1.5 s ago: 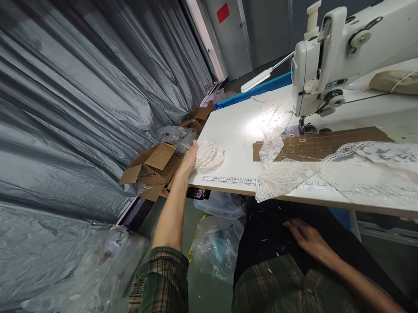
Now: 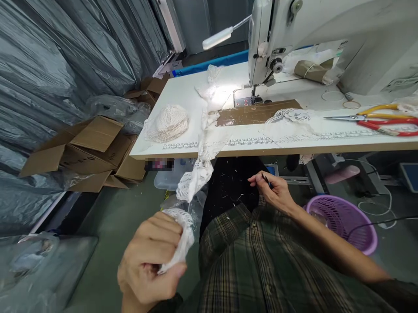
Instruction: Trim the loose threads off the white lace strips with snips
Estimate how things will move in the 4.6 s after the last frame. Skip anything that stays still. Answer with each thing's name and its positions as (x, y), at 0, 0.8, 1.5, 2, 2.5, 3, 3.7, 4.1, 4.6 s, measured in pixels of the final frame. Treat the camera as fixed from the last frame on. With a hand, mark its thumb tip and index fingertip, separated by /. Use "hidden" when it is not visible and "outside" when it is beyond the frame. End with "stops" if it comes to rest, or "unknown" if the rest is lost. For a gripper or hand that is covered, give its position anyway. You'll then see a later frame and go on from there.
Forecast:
blue thread snips: (266, 180) (247, 188) (229, 176) (224, 191) (224, 196) (238, 171) (259, 226) (248, 203) (234, 187)
white lace piece: hidden (237, 200) (227, 204) (224, 210) (223, 210) (225, 205) hidden hidden hidden
white lace piece: hidden (217, 174) (216, 176) (216, 177) (216, 168) (216, 172) (225, 230) (229, 226) (226, 215)
white lace piece: hidden (213, 145) (213, 145) (213, 145) (213, 145) (213, 145) (221, 170) (224, 177) (224, 173)
white lace piece: hidden hidden hidden hidden hidden hidden (229, 112) (238, 117) (238, 117)
right hand: (254, 178)/(247, 185) (237, 195)/(234, 198) (230, 180)/(228, 188) (222, 190)/(226, 200) (225, 196)/(234, 205) (228, 173)/(231, 178) (243, 233)/(248, 233) (239, 210)/(244, 212) (236, 183)/(239, 203)

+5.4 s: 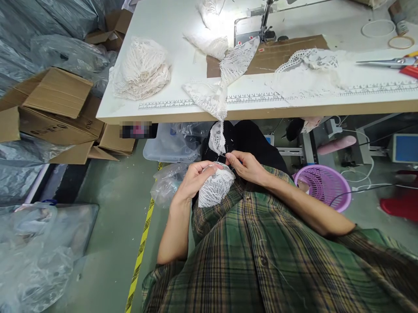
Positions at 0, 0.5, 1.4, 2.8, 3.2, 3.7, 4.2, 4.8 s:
blue thread snips: (224, 156) (221, 165) (236, 157) (234, 159) (234, 159) (268, 91) (285, 83) (285, 83)
white lace piece: (216, 186) (215, 187) (220, 178) (224, 179) (222, 179) (221, 175) (224, 162) (247, 146)
left hand: (220, 168)/(223, 169) (224, 171)/(225, 173) (224, 163)/(222, 165) (235, 167)/(233, 171) (234, 165)/(232, 171) (233, 162)/(232, 161) (226, 158)/(229, 157) (221, 167)/(218, 164)
right hand: (225, 157)/(225, 168) (223, 165)/(229, 175) (222, 164)/(228, 167) (236, 157)/(236, 172) (234, 159)/(237, 171) (271, 95)/(260, 109) (231, 166)/(223, 155) (244, 142)/(244, 144)

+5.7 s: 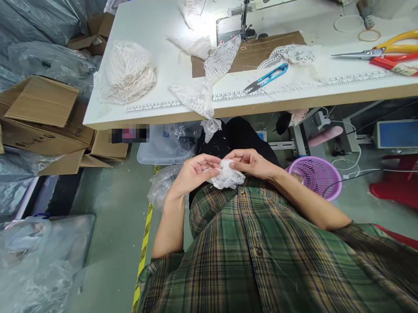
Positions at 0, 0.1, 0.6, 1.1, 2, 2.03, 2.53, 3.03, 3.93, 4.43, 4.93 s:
blue thread snips: (266, 79) (266, 79) (266, 79) (266, 79) (266, 79) (266, 79) (257, 80) (267, 91) (208, 174) (208, 175) (217, 157)
white lace piece: (227, 176) (226, 178) (228, 181) (221, 174) (207, 170) (207, 171) (208, 171) (208, 171) (203, 173) stops
white lace piece: (211, 129) (211, 129) (211, 129) (211, 129) (211, 129) (211, 129) (209, 133) (202, 135) (205, 136) stops
left hand: (223, 173)/(220, 164) (225, 176)/(222, 170) (223, 178)/(217, 180) (216, 167)/(210, 168) (211, 155)/(204, 145) (211, 155)/(205, 146) (210, 129)/(208, 125) (208, 140)/(206, 133) (188, 168)/(190, 169) (189, 169)/(191, 171) (183, 159)/(184, 159)
right hand: (229, 168)/(223, 166) (230, 170)/(225, 168) (232, 175)/(226, 176) (223, 175)/(226, 172) (217, 157)/(217, 151) (218, 157)/(217, 151) (255, 82)/(251, 88) (260, 110)/(246, 94) (201, 184)/(208, 185) (200, 186)/(212, 185) (204, 171)/(210, 175)

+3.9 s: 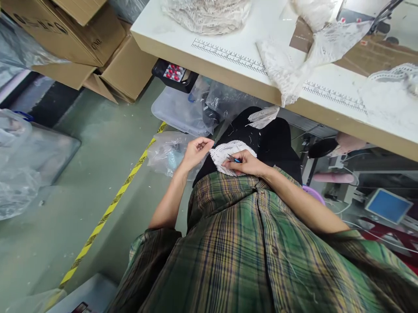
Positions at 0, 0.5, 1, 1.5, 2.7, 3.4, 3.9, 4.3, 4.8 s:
blue thread snips: (234, 160) (235, 161) (257, 148) (284, 132) (304, 135) (288, 110) (280, 111) (282, 110) (301, 106)
white lace piece: (229, 156) (231, 158) (233, 156) (246, 158) stops
white lace piece: (263, 117) (263, 117) (263, 117) (272, 116) (282, 129) (274, 125) (274, 123) (274, 123) (273, 130)
left hand: (216, 144)/(214, 146) (216, 146)/(213, 149) (216, 133)/(214, 133) (252, 115)/(249, 110) (288, 126)/(281, 117) (283, 117)/(276, 119) (278, 118)/(276, 120) (279, 118)/(274, 123) (283, 121)/(271, 128)
right hand: (222, 166)/(226, 171) (222, 167)/(230, 172) (238, 156)/(237, 162) (268, 126)/(276, 122) (288, 132)/(275, 139) (292, 109)/(280, 134) (286, 110)/(280, 131) (287, 111)/(276, 132) (280, 116)/(277, 135)

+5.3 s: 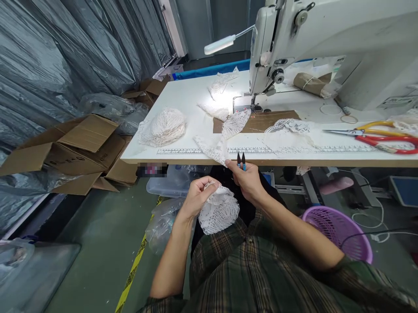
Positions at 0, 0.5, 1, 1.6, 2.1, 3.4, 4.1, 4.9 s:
blue thread snips: (242, 162) (253, 256) (249, 202) (229, 194) (230, 198) (238, 189) (239, 193) (246, 181)
white lace piece: (219, 203) (216, 214) hidden hidden hidden hidden hidden hidden
white lace piece: (214, 149) (235, 225) (234, 215) (229, 215) (227, 214) (232, 208) (222, 214) (218, 214)
white lace piece: (236, 123) (242, 182) (228, 181) (227, 177) stops
white lace piece: (216, 112) (218, 147) stops
white lace piece: (222, 85) (222, 126) (223, 120) stops
left hand: (221, 185)/(220, 190) (219, 186)/(225, 190) (242, 208)/(239, 209) (232, 204)/(234, 206) (232, 205)/(232, 211) (234, 207)/(227, 180) (217, 219)/(216, 198) (221, 185)/(216, 173)
right hand: (226, 160)/(230, 173) (242, 252)/(246, 255) (252, 205)/(251, 217) (232, 196)/(236, 207) (231, 200)/(237, 209) (235, 198)/(236, 204) (232, 200)/(231, 202) (238, 184)/(236, 184)

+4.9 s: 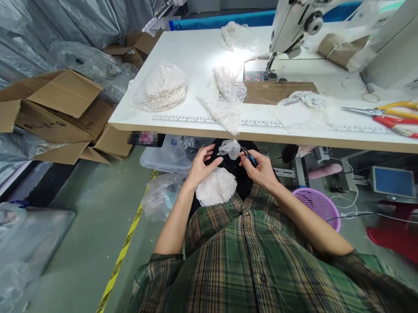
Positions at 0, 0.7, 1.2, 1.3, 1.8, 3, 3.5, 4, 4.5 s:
blue thread snips: (249, 156) (246, 185) (233, 165) (231, 167) (227, 166) (249, 156) (255, 190) (234, 169) (232, 174)
white lace piece: (229, 149) (222, 183) (220, 186) (219, 188) (218, 185) (210, 184) hidden hidden hidden
white lace piece: (223, 115) (222, 135) (228, 150) (223, 151) (230, 149) (231, 165) (229, 191) (229, 189) (226, 189)
white lace piece: (229, 86) (228, 92) (227, 104) (227, 104) (227, 104) (228, 104) (235, 147) (233, 145) (232, 139)
chained white lace strip: (235, 37) (240, 51) (239, 60) (239, 60) (239, 60) (237, 58) (241, 87) (239, 91) (239, 91)
left hand: (222, 159)/(216, 147) (220, 175)/(225, 164) (226, 176)/(219, 170) (226, 176)/(220, 171) (222, 174)/(221, 175) (198, 148)/(211, 157) (241, 183)/(237, 183) (234, 179)/(233, 180) (235, 180)/(230, 186)
right hand: (240, 158)/(237, 159) (231, 187)/(227, 188) (237, 168)/(235, 183) (236, 163)/(234, 184) (226, 166)/(224, 178) (231, 165)/(241, 168) (238, 199)/(250, 195) (237, 168)/(234, 180) (235, 174)/(237, 185)

